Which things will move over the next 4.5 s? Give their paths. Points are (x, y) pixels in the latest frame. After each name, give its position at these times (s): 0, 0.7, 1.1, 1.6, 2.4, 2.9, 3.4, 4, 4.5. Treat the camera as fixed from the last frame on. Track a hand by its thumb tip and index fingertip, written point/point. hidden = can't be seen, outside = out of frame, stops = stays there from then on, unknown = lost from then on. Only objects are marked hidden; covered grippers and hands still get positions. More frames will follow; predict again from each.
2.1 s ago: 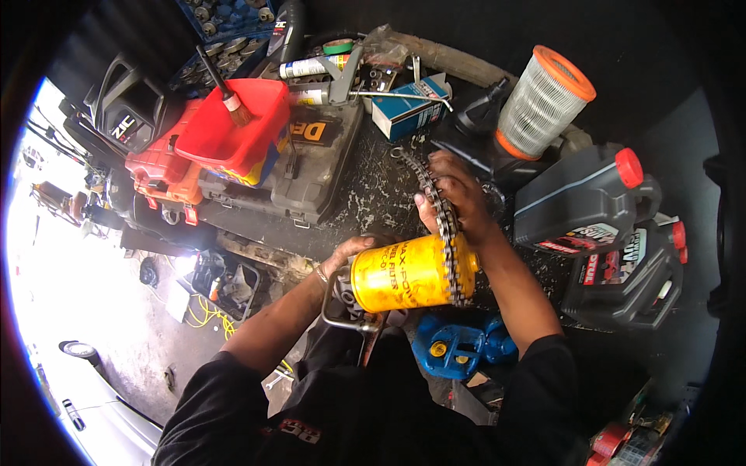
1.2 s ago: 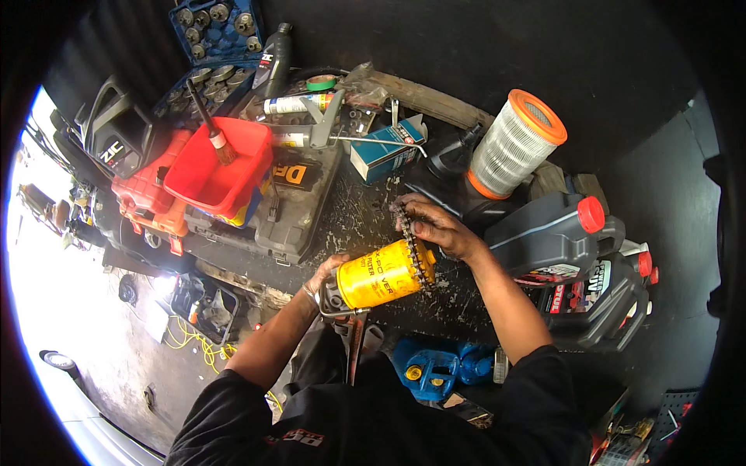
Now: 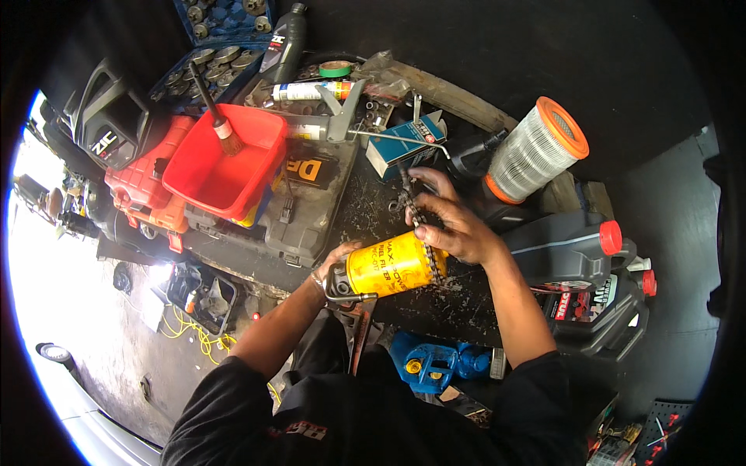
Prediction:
yellow fuel filter canister: (394, 264) (413, 259) (470, 247) (494, 280) (421, 252) (404, 236) (406, 226) (381, 200) (322, 207)
metal filter head with pipe: (338, 281) (359, 270) (409, 229) (440, 238) (392, 201) (381, 181) (395, 166) (366, 127) (298, 141)
chain wrench with yellow handle: (414, 210) (440, 213) (519, 208) (549, 262) (483, 261) (464, 248) (459, 252) (426, 259) (440, 244)
long red pipe wrench: (360, 336) (356, 331) (358, 301) (341, 273) (341, 292) stops
left hand: (358, 242)/(384, 256) (347, 247)/(370, 259) (372, 210)/(369, 218) (358, 202)/(361, 187) (427, 250)/(434, 234) (403, 227)/(422, 221) (408, 215)/(425, 210) (383, 210)/(394, 186) (331, 225)/(327, 179)
right hand: (418, 237)/(413, 214) (440, 250)/(440, 222) (510, 250)/(518, 220) (533, 294)/(545, 266) (435, 288)/(465, 257) (562, 236)/(564, 167) (453, 271)/(466, 234) (427, 268)/(435, 252) (401, 254)/(412, 239)

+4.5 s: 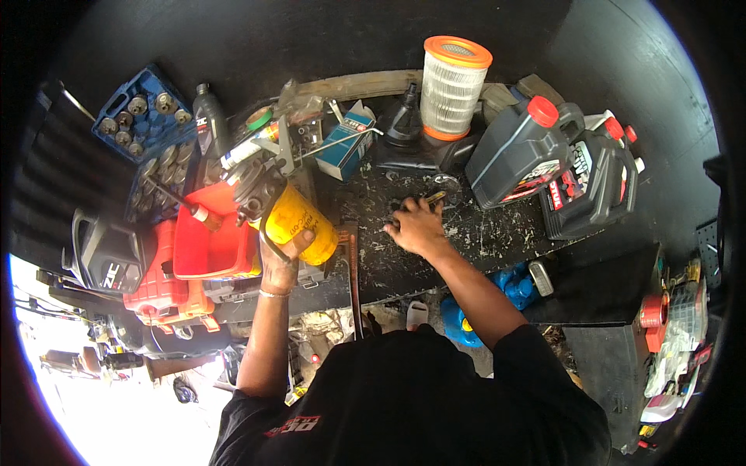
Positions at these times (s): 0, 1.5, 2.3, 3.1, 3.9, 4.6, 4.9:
yellow fuel filter canister: (301, 226) (429, 255) (397, 204) (396, 210) (379, 222) (255, 148) (210, 209)
metal filter head with pipe: (256, 189) (390, 223) (334, 192) (337, 190) (322, 186) (369, 241) (374, 246)
left hand: (312, 234)/(293, 204) (398, 270)/(398, 184) (364, 229)/(322, 170) (365, 231)/(326, 167) (350, 224)/(309, 167) (344, 223)/(371, 222) (356, 228)/(379, 225)
right hand: (391, 231)/(394, 215) (456, 237)/(416, 238) (443, 195)/(400, 210) (425, 191)/(385, 211) (423, 206)/(389, 207) (275, 142)/(261, 117) (209, 217)/(195, 177)

